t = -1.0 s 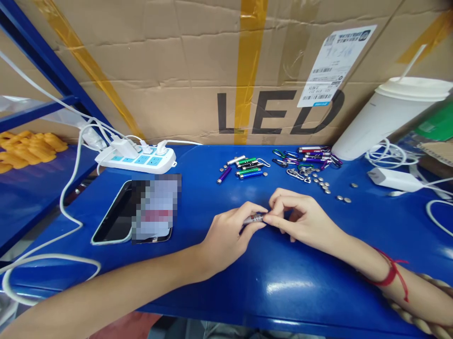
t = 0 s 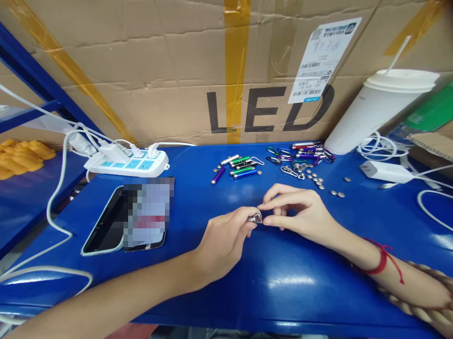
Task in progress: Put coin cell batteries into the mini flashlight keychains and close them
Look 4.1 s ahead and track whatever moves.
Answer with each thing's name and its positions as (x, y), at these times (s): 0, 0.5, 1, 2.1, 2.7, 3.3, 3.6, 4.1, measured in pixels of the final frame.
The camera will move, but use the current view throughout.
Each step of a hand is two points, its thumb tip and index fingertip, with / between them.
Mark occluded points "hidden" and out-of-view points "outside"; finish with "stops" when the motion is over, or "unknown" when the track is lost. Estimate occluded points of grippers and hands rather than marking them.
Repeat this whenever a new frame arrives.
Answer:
silver mini flashlight body: (252, 218) (252, 218) (252, 220) (246, 221) (240, 218) (240, 220) (242, 222) (244, 224)
left hand: (251, 219)/(257, 230) (251, 220)/(255, 233) (251, 219)/(259, 225) (255, 224)/(248, 226) (251, 216)/(255, 212) (254, 215)/(256, 210) (253, 217)/(257, 212) (255, 221)/(259, 220)
right hand: (262, 222)/(256, 210) (262, 224)/(256, 215) (261, 227)/(267, 230) (255, 222)/(262, 223) (256, 214)/(257, 212) (283, 175)/(279, 160) (274, 179)/(272, 159) (277, 178)/(272, 167)

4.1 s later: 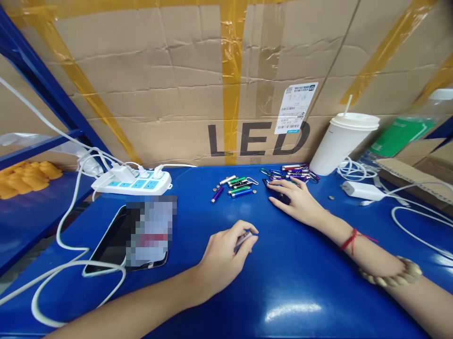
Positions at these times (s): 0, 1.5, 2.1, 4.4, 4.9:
silver mini flashlight body: (243, 240) (247, 251) (248, 253) (254, 254) (253, 252)
left hand: (253, 236)/(256, 236) (258, 245)/(260, 250) (259, 249)/(261, 253) (266, 252)/(268, 256) (265, 252)/(267, 255)
right hand: (271, 197)/(266, 187) (265, 210)/(263, 190) (263, 214)/(256, 199) unknown

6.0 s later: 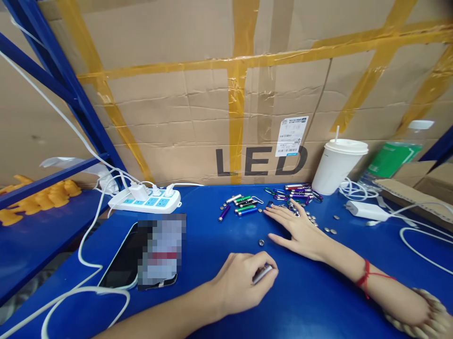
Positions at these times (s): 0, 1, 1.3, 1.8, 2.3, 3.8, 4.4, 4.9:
silver mini flashlight body: (262, 274) (254, 247) (256, 248) (260, 254) (262, 253) (264, 259) (259, 252) (261, 260)
small flashlight end cap: (261, 243) (267, 243) (273, 242) (269, 247) (270, 251) hidden (265, 250) (270, 259)
left hand: (272, 272)/(276, 276) (260, 247)/(262, 246) (260, 250)/(264, 248) (263, 257)/(266, 256) (261, 254)/(266, 259) (264, 259)/(273, 258) (259, 253)/(266, 250) (262, 260)/(260, 269)
right hand: (268, 234)/(262, 212) (270, 246)/(265, 242) (277, 245)/(268, 240) (277, 250)/(262, 239) (279, 250)/(264, 247) (264, 258)/(284, 269) (268, 254)/(270, 256) (268, 258)/(274, 267)

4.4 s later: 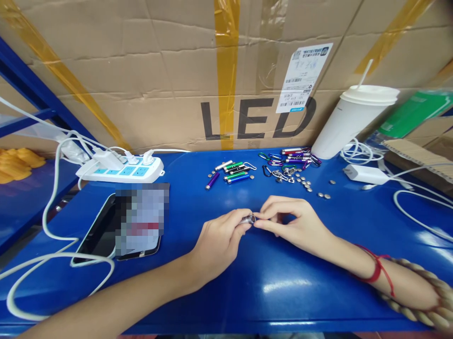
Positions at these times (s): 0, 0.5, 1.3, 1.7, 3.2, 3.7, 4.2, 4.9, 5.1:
small flashlight end cap: (253, 219) (256, 228) (255, 226) (254, 220) (257, 227) (258, 223) stops
left hand: (245, 222)/(253, 218) (248, 228)/(246, 236) (251, 227)/(249, 234) (249, 223)/(250, 227) (250, 228)/(257, 228) (251, 227)/(257, 227) (250, 226)/(260, 223) stops
right hand: (255, 224)/(257, 224) (255, 227)/(260, 235) (254, 229)/(266, 235) (254, 226)/(268, 232) (256, 228)/(262, 234) (256, 231)/(265, 233) (256, 230)/(265, 231) (260, 226)/(259, 228) (262, 225)/(260, 229)

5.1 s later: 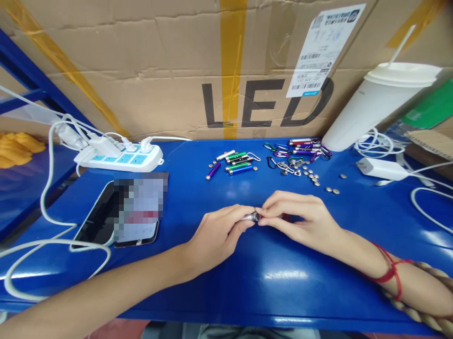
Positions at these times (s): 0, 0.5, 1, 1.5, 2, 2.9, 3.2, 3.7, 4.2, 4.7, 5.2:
silver mini flashlight body: (249, 217) (248, 223) (249, 230) (251, 225) (249, 225) (246, 213) (246, 212) (246, 216) (249, 221) (249, 217) (246, 215)
small flashlight end cap: (257, 217) (257, 222) (259, 229) (260, 223) (260, 225) (254, 212) (253, 211) (256, 216) (257, 221) (255, 217) (255, 214)
left hand: (249, 219)/(260, 218) (247, 223)/(246, 229) (252, 229)/(247, 237) (253, 226)/(262, 221) (252, 225)/(261, 224) (248, 216)/(258, 210) (247, 214)/(255, 208) (247, 217)/(251, 223) (250, 222)/(256, 223) (249, 219)/(257, 218) (249, 218)/(256, 214)
right hand: (262, 220)/(261, 223) (265, 222)/(260, 231) (256, 232)/(269, 238) (255, 228)/(272, 234) (256, 233)/(271, 230) (258, 218)/(258, 216) (257, 217)/(257, 215) (259, 220)/(267, 226) (255, 227)/(266, 230) (255, 220)/(264, 225) (255, 218)/(261, 221)

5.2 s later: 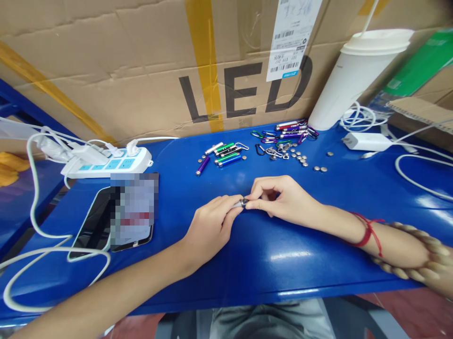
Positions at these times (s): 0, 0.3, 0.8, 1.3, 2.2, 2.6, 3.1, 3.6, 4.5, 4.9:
silver mini flashlight body: (237, 203) (236, 204) (238, 201) (234, 201) (237, 210) (239, 214) (237, 213) (235, 212) (235, 206) (235, 206)
small flashlight end cap: (244, 202) (244, 201) (245, 200) (242, 200) (246, 209) (248, 214) (247, 212) (247, 208) (245, 204) (243, 204)
left hand: (239, 206)/(246, 202) (240, 206)/(245, 200) (238, 204)/(248, 196) (235, 202)/(244, 195) (240, 212)/(245, 210) (243, 215)/(243, 220) (242, 215)/(241, 219) (243, 213)/(239, 216) (239, 209)/(247, 204) (236, 208)/(245, 203)
right hand: (244, 205)/(251, 207) (243, 206)/(250, 205) (242, 207)/(248, 205) (241, 206)/(247, 201) (249, 210)/(249, 216) (248, 212)/(252, 220) (246, 214)/(255, 218) (243, 210)/(258, 215) (244, 210)/(253, 212) (247, 209)/(247, 205)

